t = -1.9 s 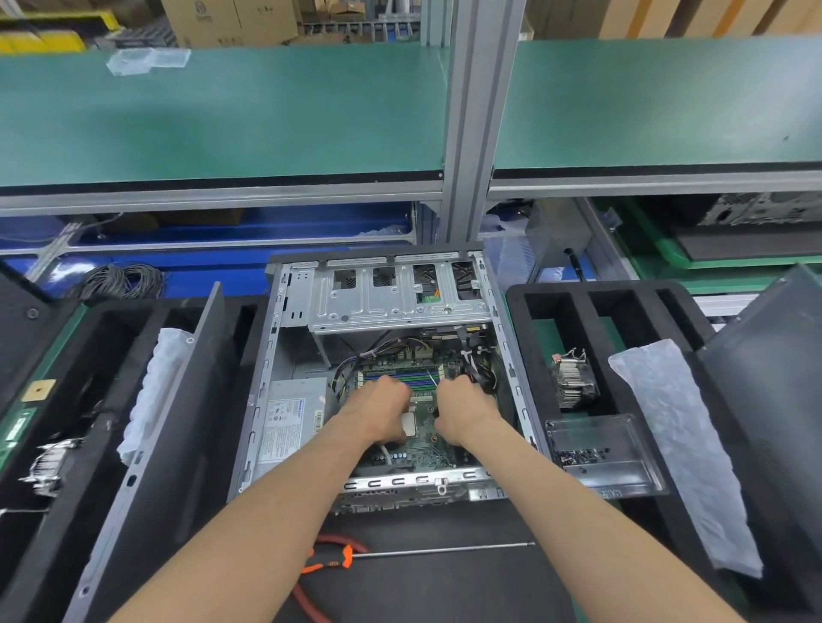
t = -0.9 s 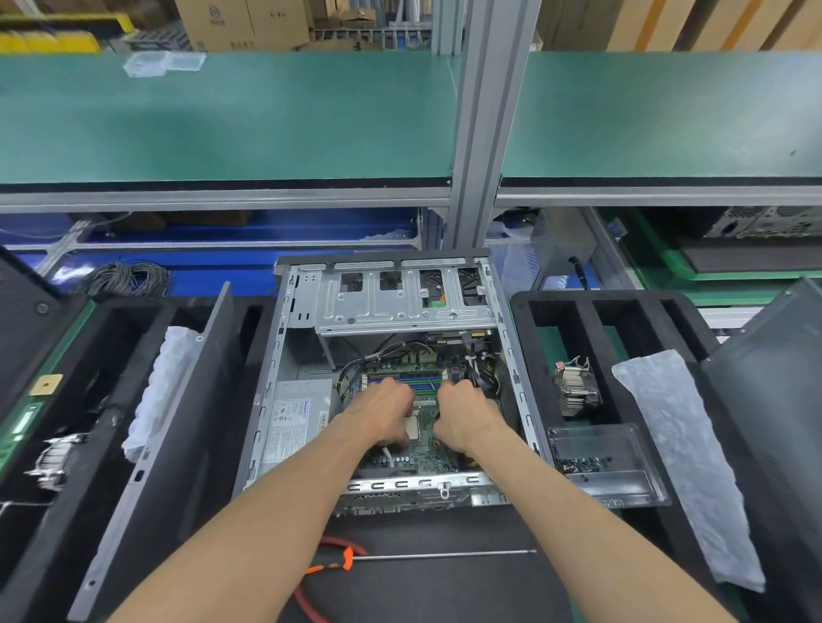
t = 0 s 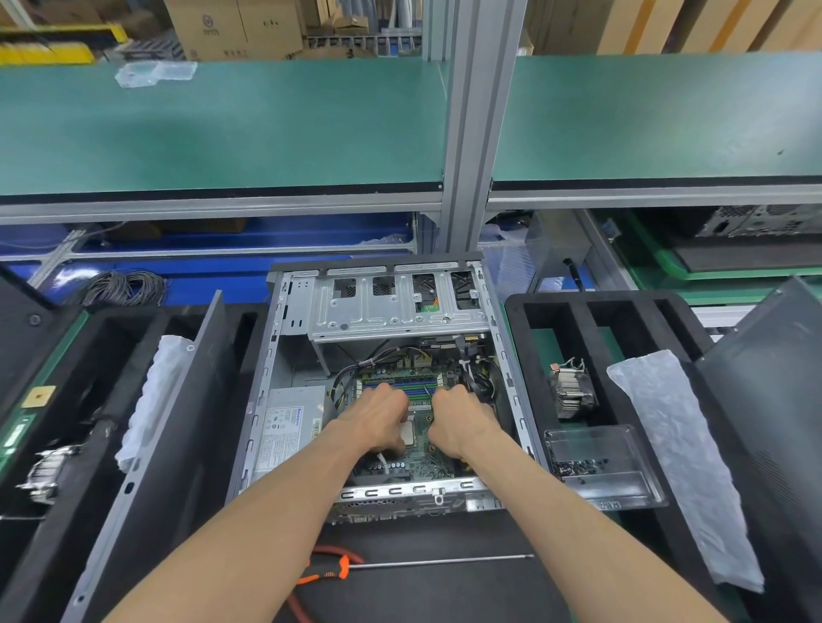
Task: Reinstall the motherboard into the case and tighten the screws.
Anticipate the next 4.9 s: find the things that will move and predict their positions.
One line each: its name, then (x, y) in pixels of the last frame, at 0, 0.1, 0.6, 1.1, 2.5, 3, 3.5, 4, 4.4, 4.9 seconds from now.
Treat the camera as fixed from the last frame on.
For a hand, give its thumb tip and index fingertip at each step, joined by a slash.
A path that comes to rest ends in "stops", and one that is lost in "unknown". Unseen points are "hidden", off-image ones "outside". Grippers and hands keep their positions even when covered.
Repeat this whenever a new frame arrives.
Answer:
square CPU chip: (406, 432) (406, 432) (406, 432) (406, 432) (399, 425) (420, 380) (528, 314) (550, 318) (530, 371) (527, 373)
left hand: (398, 448)/(396, 419) (398, 449)/(396, 419) (399, 452)/(396, 421) (400, 451)/(393, 424) (389, 450)/(383, 415) (414, 400)/(415, 365) (518, 322)/(517, 324) (508, 301)/(513, 314) (438, 343)/(445, 354) (409, 375)/(414, 383)
right hand: (441, 418)/(442, 407) (441, 418)/(442, 408) (441, 419)/(441, 409) (440, 419)/(441, 409) (438, 412)/(427, 398) (427, 367)/(421, 359) (544, 320)/(520, 316) (562, 317)/(572, 344) (544, 371)/(543, 379) (542, 372)/(546, 381)

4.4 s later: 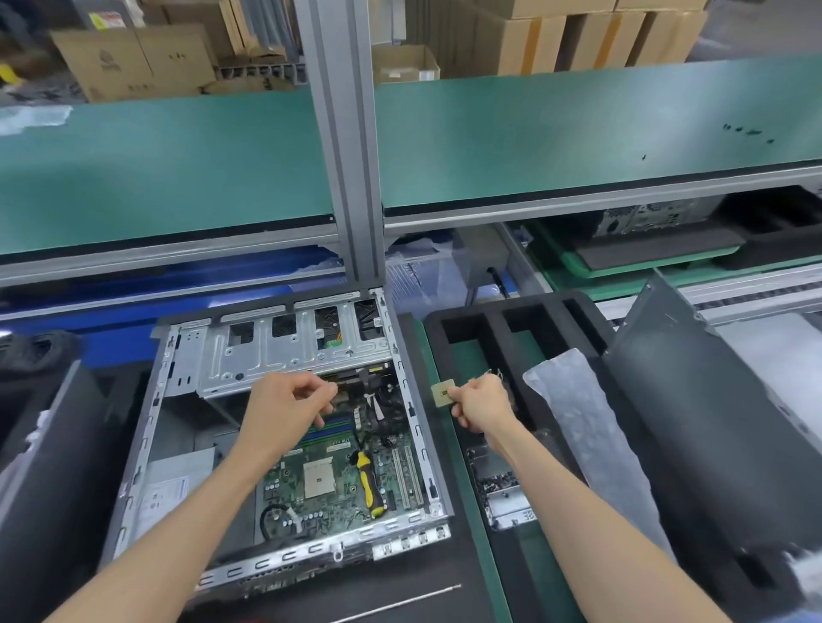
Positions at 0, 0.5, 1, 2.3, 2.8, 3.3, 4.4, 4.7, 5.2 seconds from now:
green RAM stick: hidden hidden hidden (306, 420) (303, 419) (302, 420) (272, 417) (269, 420) (334, 375)
left hand: (333, 384)/(339, 396) (314, 420)/(318, 428) (282, 405)/(296, 404) (249, 434)/(255, 430) (223, 446)/(223, 460) (239, 441)/(238, 459) (242, 434)/(244, 444) (241, 428)/(243, 440) (244, 421)/(249, 433)
right hand: (455, 392)/(455, 400) (461, 389)/(466, 398) (435, 338)/(441, 345) (363, 441)/(359, 399) (365, 440)/(367, 421) (361, 432)/(358, 417) (329, 420)/(312, 411) (323, 421)/(308, 414) (345, 372)/(377, 378)

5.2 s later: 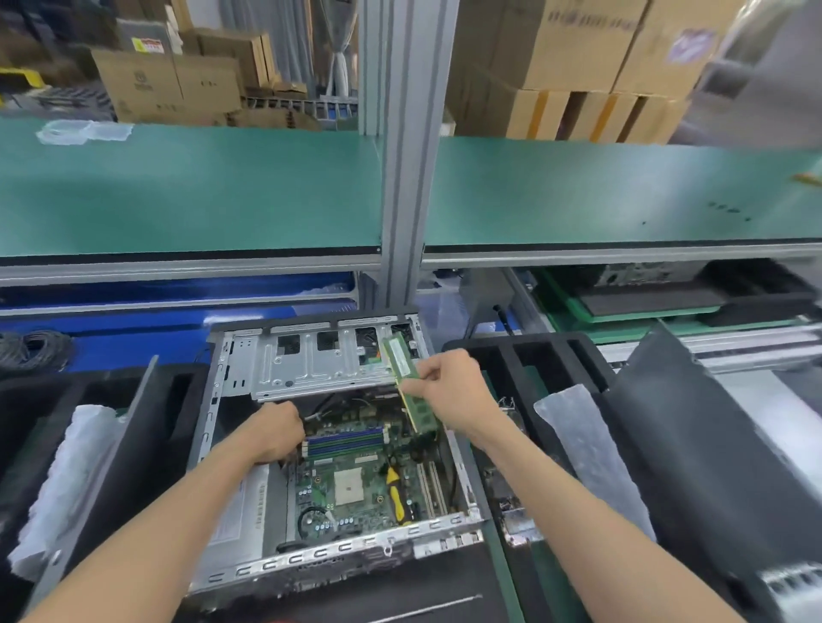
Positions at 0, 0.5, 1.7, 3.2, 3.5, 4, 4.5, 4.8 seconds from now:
green RAM stick: (410, 383) (504, 433) (488, 483) hidden hidden hidden hidden hidden
red-handled cutting pliers: outside outside outside outside outside outside outside (248, 615)
black cables with white label: (418, 424) (418, 424) (418, 424) (404, 419) (371, 441) (393, 464) stops
left hand: (291, 426)/(292, 438) (292, 437)/(300, 449) (292, 435)/(304, 447) (391, 424)/(402, 409) (361, 439)/(371, 432) (281, 514)/(296, 508) (266, 537)/(276, 533) (274, 521)/(281, 526)
right hand: (403, 384)/(436, 391) (505, 431)/(515, 444) (453, 376)/(454, 394) (404, 430)/(400, 431) (360, 445)/(364, 438) outside outside outside

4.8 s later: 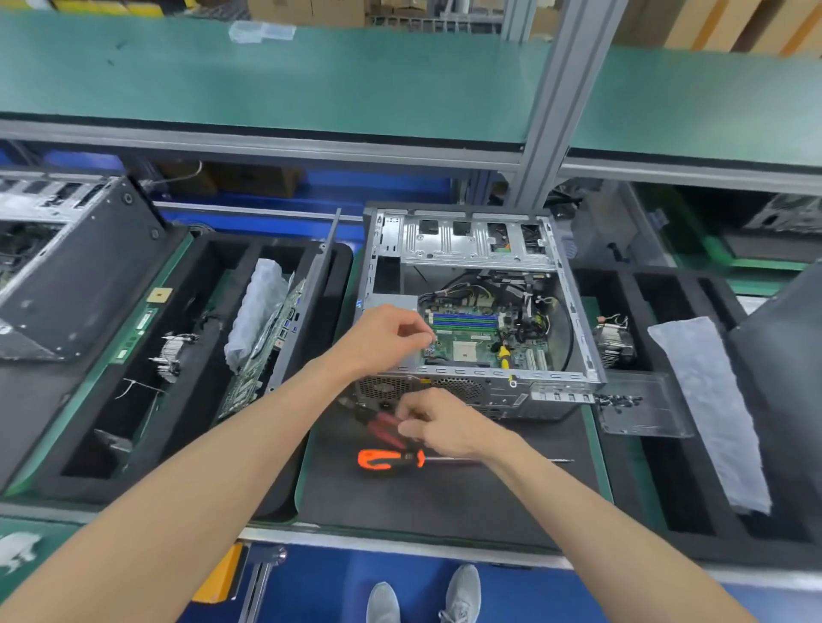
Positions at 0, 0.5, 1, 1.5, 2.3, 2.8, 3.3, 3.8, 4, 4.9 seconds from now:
red-handled cutting pliers: (379, 423) (438, 316) (483, 290) (516, 309) (504, 297) (554, 307) (550, 311) (539, 307) (536, 306) (554, 310)
black cables with white label: (529, 315) hidden hidden hidden hidden (532, 303) stops
left hand: (430, 334)/(434, 340) (436, 261)/(445, 284) (488, 269)/(494, 270) (486, 288)/(496, 290) (529, 297)/(537, 303) (533, 297)/(531, 291) (531, 298)/(529, 295) (530, 299)/(528, 297) (530, 299)/(528, 295) (524, 286)/(532, 287)
right hand: (406, 426)/(409, 430) (484, 333)/(483, 341) (500, 314)/(484, 267) (529, 329)/(504, 293) (523, 303)/(526, 279) (585, 302)/(577, 276) (583, 310)/(574, 288) (586, 314)/(580, 306) (589, 327)/(582, 314) (583, 314)/(584, 291)

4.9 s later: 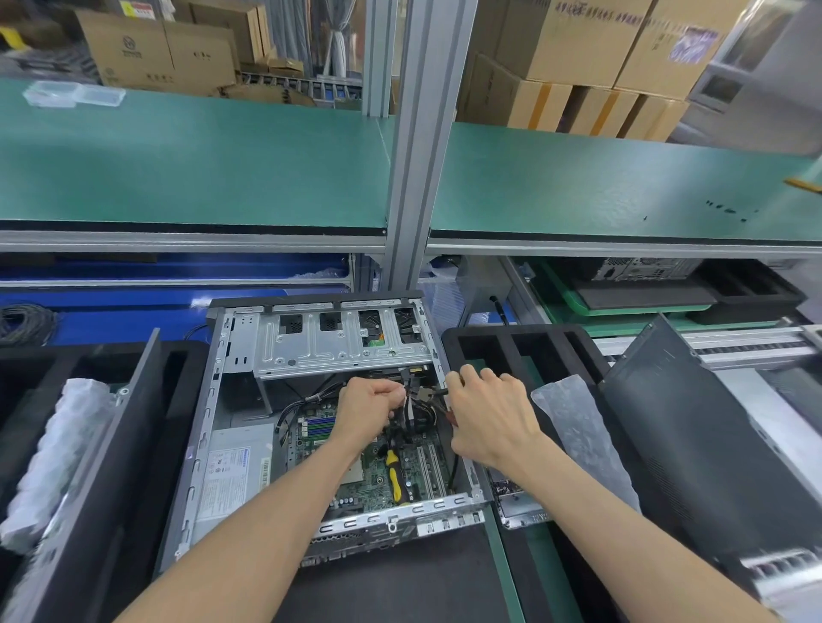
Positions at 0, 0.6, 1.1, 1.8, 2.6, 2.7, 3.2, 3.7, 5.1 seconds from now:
red-handled cutting pliers: (439, 398) (485, 342) (461, 372) (450, 383) (382, 392) (373, 396) (346, 429) (334, 420) (351, 404)
left hand: (401, 387)/(409, 390) (463, 347)/(470, 324) (425, 419)/(410, 403) (403, 425)/(405, 412) (322, 416)/(327, 386) (319, 415)/(319, 388) (307, 398)/(307, 405) (307, 398)/(317, 403) (312, 403)/(323, 418)
right hand: (460, 422)/(458, 397) (479, 366)/(497, 354) (458, 396)/(469, 382) (453, 405)/(461, 384) (383, 412)/(398, 386) (373, 422)/(391, 397) (346, 444)/(368, 415) (343, 443)/(359, 421) (359, 437)/(359, 419)

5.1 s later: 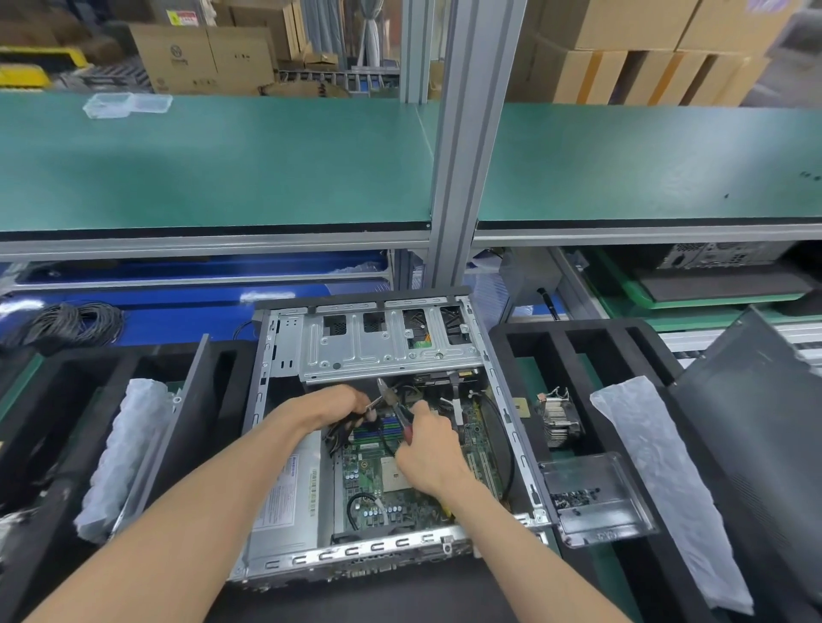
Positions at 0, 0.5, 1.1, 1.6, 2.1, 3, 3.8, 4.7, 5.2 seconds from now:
red-handled cutting pliers: (398, 410) (372, 390) (399, 395) (447, 399) (461, 422) (446, 460) (406, 498) outside outside
black cable bundle: (360, 414) (354, 420) (365, 414) (374, 452) (394, 540) stops
small white cable tie: (375, 402) hidden hidden (408, 432) (410, 491) outside stops
left hand: (358, 406)/(370, 423) (357, 411)/(366, 421) (359, 408)/(372, 416) (406, 430)/(409, 427) (395, 487)/(393, 498) (377, 449)/(382, 456) (407, 424)/(416, 457) outside/(410, 601) (460, 474)/(450, 487)
right hand: (408, 445)/(407, 426) (374, 409)/(382, 400) (397, 416)/(397, 416) (411, 427)/(423, 420) (443, 443)/(446, 438) (447, 477)/(451, 477) (437, 433)/(427, 457) (468, 459)/(456, 465) (469, 431)/(467, 429)

